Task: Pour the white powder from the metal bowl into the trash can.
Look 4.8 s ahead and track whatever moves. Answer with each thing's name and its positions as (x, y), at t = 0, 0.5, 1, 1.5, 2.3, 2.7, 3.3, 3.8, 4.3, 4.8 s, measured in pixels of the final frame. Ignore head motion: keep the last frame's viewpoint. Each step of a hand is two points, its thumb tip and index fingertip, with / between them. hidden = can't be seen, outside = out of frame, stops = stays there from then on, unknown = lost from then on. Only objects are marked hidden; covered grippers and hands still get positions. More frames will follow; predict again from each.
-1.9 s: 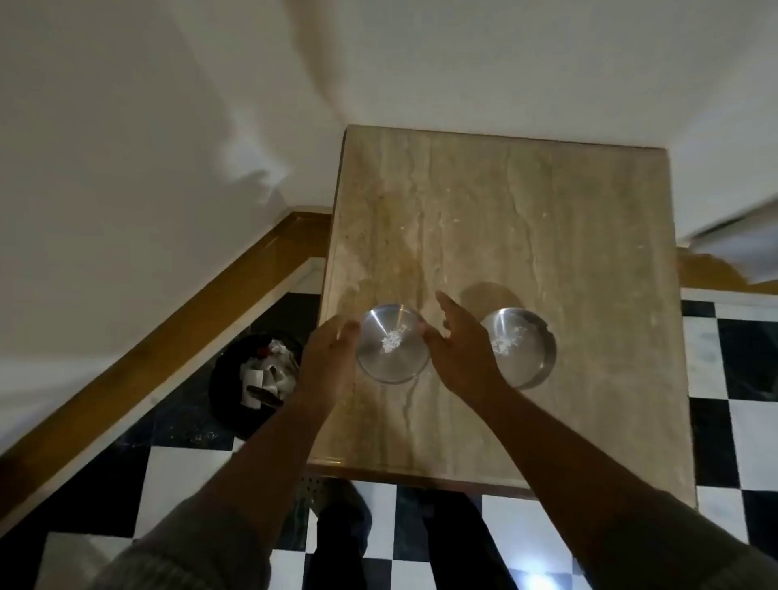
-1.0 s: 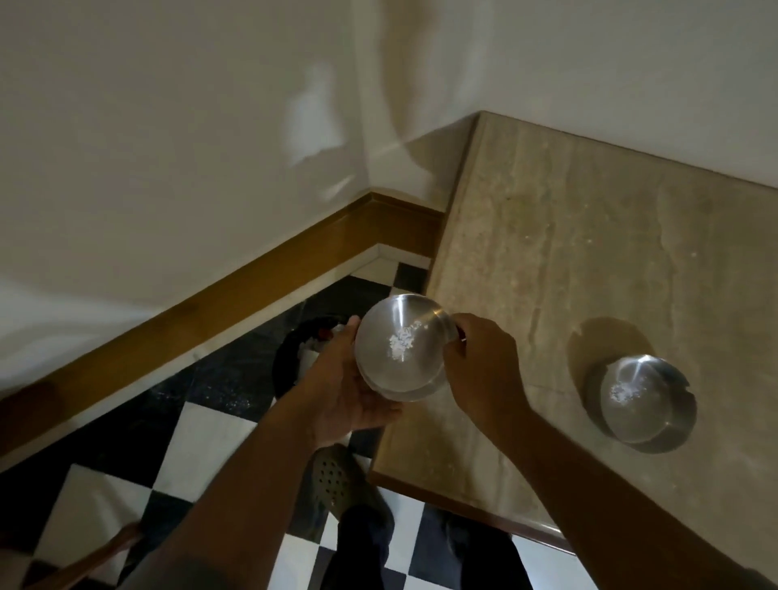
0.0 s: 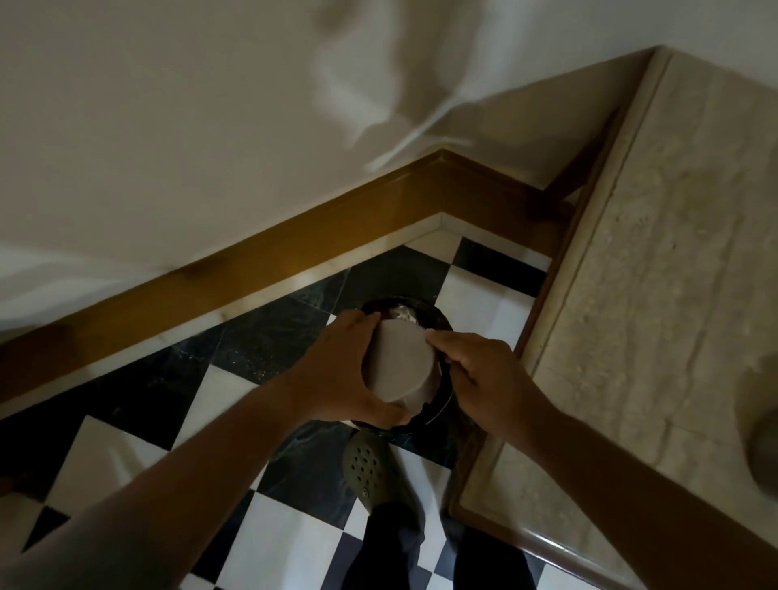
left hand: (407, 425)/(385, 315) (410, 414)/(382, 305) (409, 410)/(399, 297) (391, 415)/(390, 306) (383, 411)/(391, 303) (395, 408)/(394, 299) (397, 414)/(390, 307) (393, 415)/(391, 310) (395, 423)/(390, 318) (395, 417)/(384, 312)
right hand: (446, 358)/(427, 324) (423, 378)/(420, 328) (414, 448)/(411, 346) (422, 473)/(391, 368) (426, 475)/(388, 373) (436, 481)/(404, 364) (426, 474)/(393, 362) (418, 476)/(388, 365) (411, 482)/(387, 368) (399, 465)/(390, 359)

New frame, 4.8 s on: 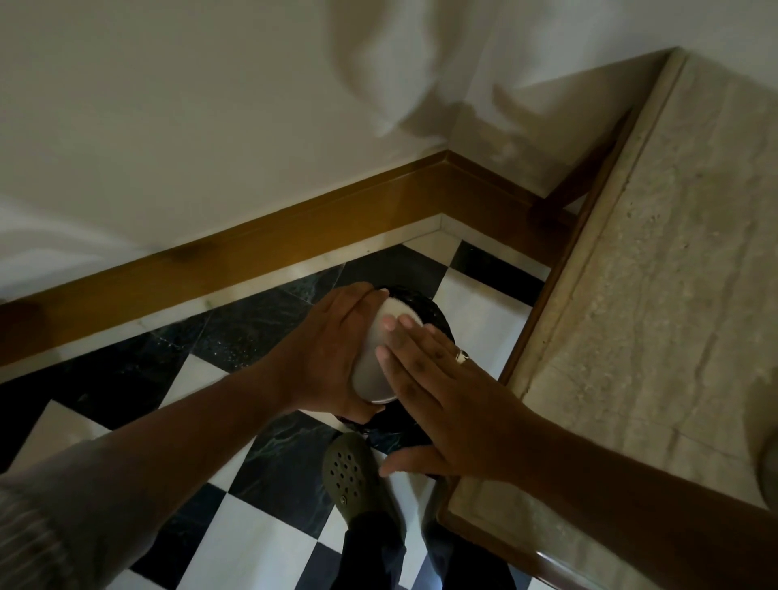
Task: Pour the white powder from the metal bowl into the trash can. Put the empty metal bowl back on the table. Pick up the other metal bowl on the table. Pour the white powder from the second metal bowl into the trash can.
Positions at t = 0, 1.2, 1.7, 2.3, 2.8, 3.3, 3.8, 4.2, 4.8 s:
round metal bowl: (385, 349) (448, 328) (651, 404) (696, 430) (691, 424) stops
round metal bowl: (770, 470) (770, 470) (770, 470) (770, 470) (770, 470) (772, 462) (738, 411) (481, 349) (380, 348)
left hand: (383, 410)/(378, 299) (402, 289)/(415, 299) (620, 371)/(623, 345) (670, 405)/(684, 376) outside outside outside (475, 297)/(454, 302) (346, 302)/(387, 355)
right hand: (384, 461)/(382, 345) (506, 330)/(504, 309) (723, 427)/(689, 441) (744, 464)/(730, 482) outside outside outside (607, 365)/(591, 387) (434, 343)/(426, 352)

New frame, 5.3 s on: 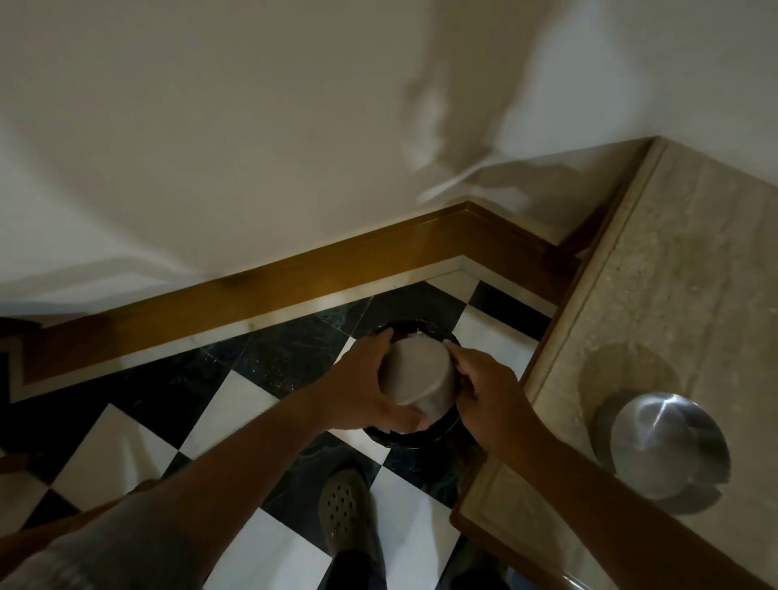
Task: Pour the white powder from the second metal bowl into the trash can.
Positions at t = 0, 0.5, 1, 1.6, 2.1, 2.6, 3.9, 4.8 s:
round metal bowl: (419, 380) (419, 374) (417, 372) (415, 365) (410, 366) (412, 374) (424, 375) (433, 369)
left hand: (424, 425)/(403, 334) (423, 430)/(408, 323) (414, 426)/(412, 323) (407, 419)/(412, 319) (401, 419)/(407, 319) (406, 429)/(408, 328) (421, 427)/(412, 336) (398, 346)/(410, 350)
right hand: (447, 380)/(441, 338) (431, 428)/(434, 354) (413, 489)/(410, 379) (418, 475)/(402, 365) (422, 485)/(407, 377) (416, 488)/(402, 376) (425, 428)/(413, 374) (481, 366)/(469, 378)

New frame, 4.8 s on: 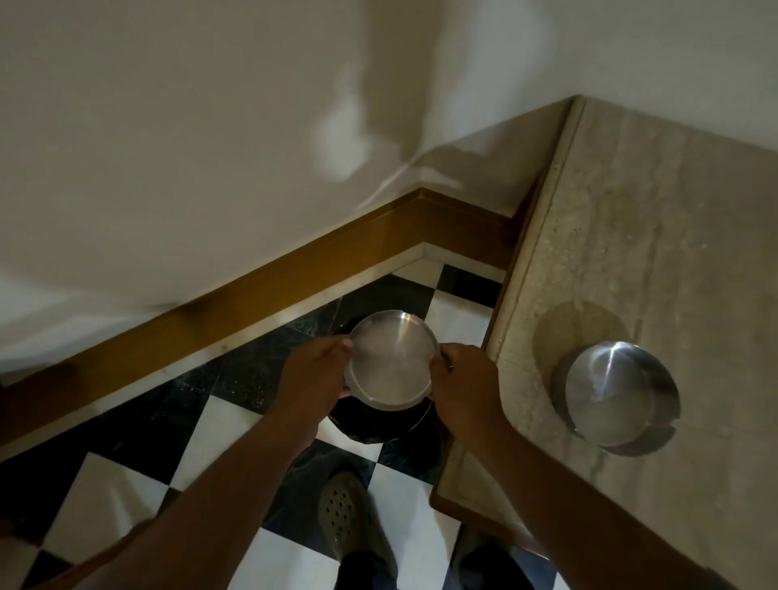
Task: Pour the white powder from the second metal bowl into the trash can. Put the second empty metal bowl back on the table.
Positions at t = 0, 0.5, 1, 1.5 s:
round metal bowl: (391, 359) (590, 328) outside outside
left hand: (349, 342)/(361, 344) (540, 301)/(577, 296) outside outside
right hand: (437, 348)/(429, 361) (648, 333)/(637, 366) outside outside

